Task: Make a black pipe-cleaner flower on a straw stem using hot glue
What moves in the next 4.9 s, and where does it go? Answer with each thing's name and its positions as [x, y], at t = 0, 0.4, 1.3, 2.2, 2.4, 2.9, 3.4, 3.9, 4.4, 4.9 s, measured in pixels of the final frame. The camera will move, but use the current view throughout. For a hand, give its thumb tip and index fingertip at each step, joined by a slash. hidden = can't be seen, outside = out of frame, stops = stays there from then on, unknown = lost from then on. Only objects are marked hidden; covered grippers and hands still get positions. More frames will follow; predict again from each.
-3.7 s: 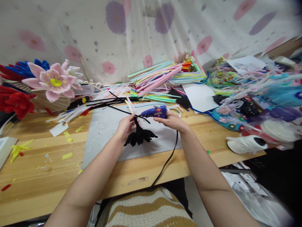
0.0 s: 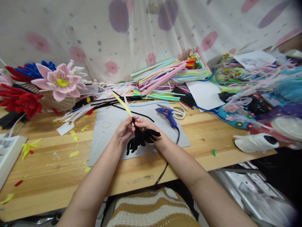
black pipe-cleaner flower on straw stem: [139, 135] [141, 136] [136, 135] [119, 140] [120, 141] [123, 140] [123, 140] stops
blue hot glue gun: [167, 113] [167, 113] [167, 113] [167, 113] [167, 113] [167, 113] [167, 113] [167, 113] [167, 113] [137, 114]
black pipe cleaner: [134, 113] [134, 113] [134, 113] [134, 113] [129, 112] [137, 103] [132, 89] [72, 129] [69, 142] [62, 138]
left hand: [133, 116]/[136, 118] [134, 118]/[137, 120] [125, 117]/[127, 120] [118, 120]/[118, 120] [120, 121]/[121, 121] [125, 122]/[127, 122] [122, 121]/[120, 123] [113, 118]/[112, 119] [115, 119]/[114, 123] [116, 119]/[114, 124]
right hand: [133, 123]/[133, 126] [134, 124]/[133, 127] [133, 125]/[131, 127] [130, 119]/[130, 120] [147, 118]/[144, 113] [139, 122]/[140, 120] [127, 116]/[126, 115] [128, 122]/[126, 118] [164, 119]/[170, 119] [134, 120]/[137, 119]

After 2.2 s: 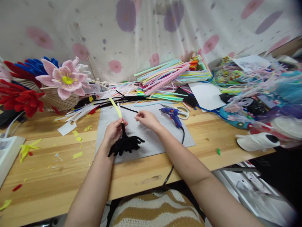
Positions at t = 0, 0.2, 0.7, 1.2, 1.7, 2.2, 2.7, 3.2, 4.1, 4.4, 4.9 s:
blue hot glue gun: [172, 113] [172, 113] [172, 113] [172, 113] [172, 113] [172, 113] [143, 114] [144, 116] [168, 104] stops
black pipe cleaner: [131, 110] [134, 111] [145, 102] [141, 88] [79, 128] [76, 142] [68, 137] [75, 115] [129, 110] stops
left hand: [123, 119]/[123, 120] [125, 120]/[126, 120] [131, 121]/[133, 121] [128, 121]/[126, 123] [120, 118]/[118, 118] [121, 119]/[119, 122] [121, 118]/[119, 124] [120, 118]/[118, 124] [140, 104]/[138, 105] [127, 101]/[126, 98] [121, 89]/[121, 90]
right hand: [135, 119]/[136, 119] [152, 118]/[149, 113] [146, 122]/[146, 119] [133, 116]/[132, 114] [136, 121]/[133, 117] [169, 119]/[174, 119] [141, 119]/[142, 119] [141, 120]/[141, 120] [164, 104]/[161, 109] stops

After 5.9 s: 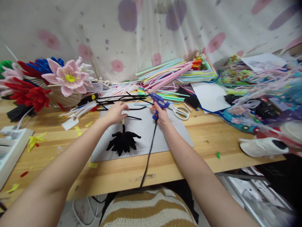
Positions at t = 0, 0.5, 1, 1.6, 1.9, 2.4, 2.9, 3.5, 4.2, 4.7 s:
blue hot glue gun: [159, 102] [157, 103] [150, 113] [149, 114] [147, 115] [147, 115] [148, 116] [148, 116] [148, 116] [163, 109]
black pipe cleaner: [106, 108] [100, 112] [91, 131] [106, 131] [105, 135] [105, 136] [104, 137] [105, 137] [105, 137] [100, 138]
left hand: [127, 114]/[129, 111] [126, 111]/[127, 112] [121, 113]/[121, 116] [125, 116]/[123, 115] [125, 116]/[123, 115] [126, 117]/[122, 115] [125, 117]/[122, 115] [125, 116]/[122, 116] [125, 116]/[122, 115] [119, 116]/[114, 116]
right hand: [154, 103]/[154, 103] [151, 105]/[151, 109] [145, 117]/[146, 118] [144, 118]/[145, 119] [143, 118]/[144, 120] [142, 119]/[144, 119] [143, 119]/[144, 119] [144, 119]/[145, 118] [143, 119]/[145, 118] [158, 113]/[160, 112]

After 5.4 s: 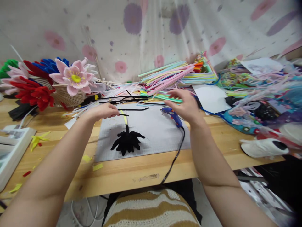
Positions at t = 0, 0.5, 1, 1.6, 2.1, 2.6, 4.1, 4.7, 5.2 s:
black pipe-cleaner flower on straw stem: [127, 137] [127, 137] [128, 138] [127, 124] [117, 114] [132, 124] [132, 131] stops
black pipe cleaner: [125, 110] [125, 110] [125, 110] [107, 77] [155, 105] [145, 131] stops
black pipe cleaner: [120, 113] [131, 96] [142, 88] [147, 87] [157, 64] [148, 85] [143, 101] [142, 101] [138, 103]
right hand: [165, 103]/[167, 95] [132, 114]/[134, 115] [143, 111]/[145, 112] [135, 104]/[138, 102] [150, 94]/[152, 92] [143, 100]/[146, 97] [132, 111]/[136, 113] [132, 112]/[138, 114] [130, 114]/[135, 115]

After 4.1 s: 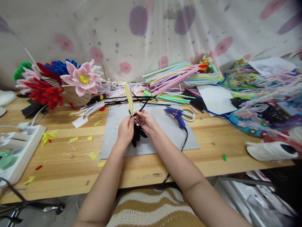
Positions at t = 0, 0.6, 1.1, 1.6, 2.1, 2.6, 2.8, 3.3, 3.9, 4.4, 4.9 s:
black pipe-cleaner flower on straw stem: [136, 131] [137, 130] [137, 132] [139, 142] [141, 138] [137, 138] [136, 138] [134, 135] [134, 135] [132, 141] [139, 138]
black pipe cleaner: [147, 102] [146, 102] [142, 103] [128, 107] [111, 118] [113, 116] [114, 117] [117, 118] [118, 118] [119, 117] [111, 109]
left hand: [134, 117]/[137, 121] [133, 117]/[136, 123] [136, 119]/[138, 125] [142, 124]/[143, 127] [139, 122]/[143, 120] [139, 119]/[141, 122] [140, 118]/[139, 123] [136, 117]/[134, 120] [134, 117]/[134, 121] [140, 119]/[140, 125] [141, 121]/[139, 123]
right hand: [137, 112]/[140, 113] [137, 112]/[142, 114] [134, 114]/[140, 115] [135, 122]/[133, 115] [139, 119]/[137, 117] [143, 108]/[131, 119] [139, 113]/[132, 121] [137, 117]/[138, 118] [136, 119]/[139, 120] [135, 120]/[135, 120] [140, 115]/[139, 113]

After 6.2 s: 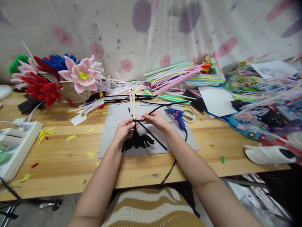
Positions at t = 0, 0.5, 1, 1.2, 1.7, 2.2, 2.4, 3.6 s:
black pipe-cleaner flower on straw stem: [136, 137] [135, 138] [136, 144] [138, 145] [139, 133] [140, 136] [142, 137] [140, 129]
black pipe cleaner: [160, 107] [162, 104] [155, 107] [148, 107] [136, 98] [134, 103] [132, 104] [127, 103]
left hand: [136, 123]/[135, 121] [135, 119]/[135, 121] [137, 120]/[138, 122] [139, 120]/[140, 122] [137, 116]/[137, 115] [136, 119]/[134, 120] [135, 121]/[135, 121] [139, 116]/[138, 117]
right hand: [143, 116]/[142, 117] [141, 117]/[141, 118] [137, 118]/[138, 118] [132, 116]/[135, 119] [138, 118]/[133, 118] [134, 125]/[131, 115] [136, 126]/[132, 116] [137, 117]/[139, 116]

